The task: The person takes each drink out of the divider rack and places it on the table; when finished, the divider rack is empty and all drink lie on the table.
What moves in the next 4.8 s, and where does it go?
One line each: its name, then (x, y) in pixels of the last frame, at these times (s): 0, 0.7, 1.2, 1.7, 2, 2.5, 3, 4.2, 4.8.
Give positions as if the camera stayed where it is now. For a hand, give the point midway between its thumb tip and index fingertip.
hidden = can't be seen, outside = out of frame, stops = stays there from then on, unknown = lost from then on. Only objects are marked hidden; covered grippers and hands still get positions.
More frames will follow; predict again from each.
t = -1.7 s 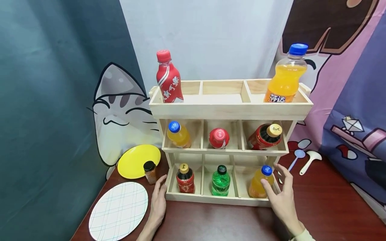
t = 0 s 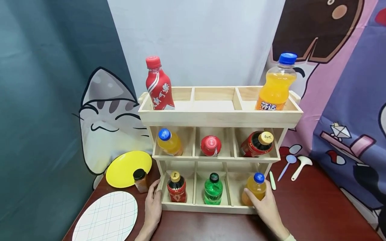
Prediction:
small orange soda bottle with blue cap: (255, 189) (256, 189) (275, 187) (293, 184) (300, 185) (313, 186) (330, 186) (347, 185) (344, 187)
right hand: (252, 183) (254, 183) (275, 180) (293, 176) (301, 175) (316, 178) (335, 180) (348, 188) (373, 189)

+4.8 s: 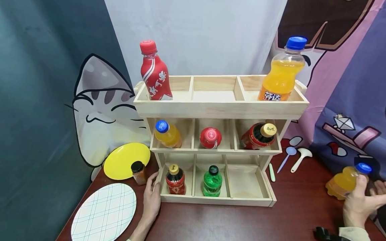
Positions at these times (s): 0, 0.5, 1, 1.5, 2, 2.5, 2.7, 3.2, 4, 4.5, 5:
green soda bottle: (212, 181) (212, 181) (212, 181) (212, 181) (212, 181) (213, 181) (212, 180) (212, 182) (212, 180) (212, 180) (220, 176)
right hand: (375, 182) (354, 171) (298, 168) (269, 171) (237, 171) (207, 170) (205, 173) (205, 174) (207, 174) (208, 174) (217, 165)

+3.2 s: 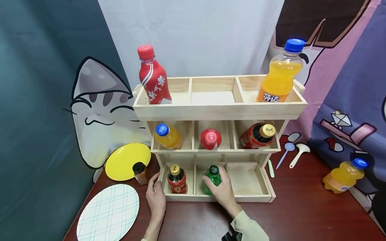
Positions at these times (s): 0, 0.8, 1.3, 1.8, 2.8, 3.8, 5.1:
green soda bottle: (212, 181) (212, 179) (213, 179) (221, 175) (272, 175) (301, 175) (324, 176)
right hand: (206, 174) (207, 173) (208, 173) (217, 165) (276, 159) (308, 160) (338, 167)

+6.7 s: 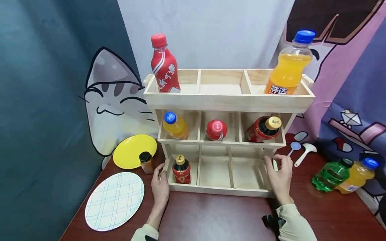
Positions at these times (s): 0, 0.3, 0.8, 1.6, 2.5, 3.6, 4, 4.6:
small iced tea bottle with red label: (182, 170) (182, 170) (182, 170) (182, 170) (181, 170) (187, 169) (188, 168) (202, 171)
right hand: (272, 159) (264, 160) (238, 164) (185, 166) (178, 171) (183, 168) (183, 167) (197, 169)

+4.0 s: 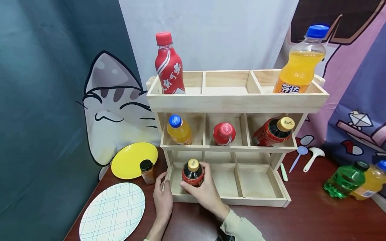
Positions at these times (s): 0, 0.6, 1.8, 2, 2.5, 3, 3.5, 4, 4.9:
small iced tea bottle with red label: (192, 176) (208, 179) (300, 172) (311, 171) (318, 173) (316, 176) (316, 178) (321, 179) (331, 180)
right hand: (188, 174) (203, 176) (302, 165) (315, 162) (325, 164) (323, 162) (330, 160) (335, 160) (309, 144)

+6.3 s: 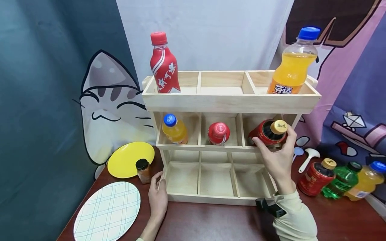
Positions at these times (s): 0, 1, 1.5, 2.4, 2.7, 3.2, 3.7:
large iced tea bottle with red label: (268, 134) (283, 133) (291, 137) (307, 156) (321, 163) (380, 173) (385, 188)
right hand: (268, 132) (284, 131) (296, 131) (309, 148) (326, 151) outside outside

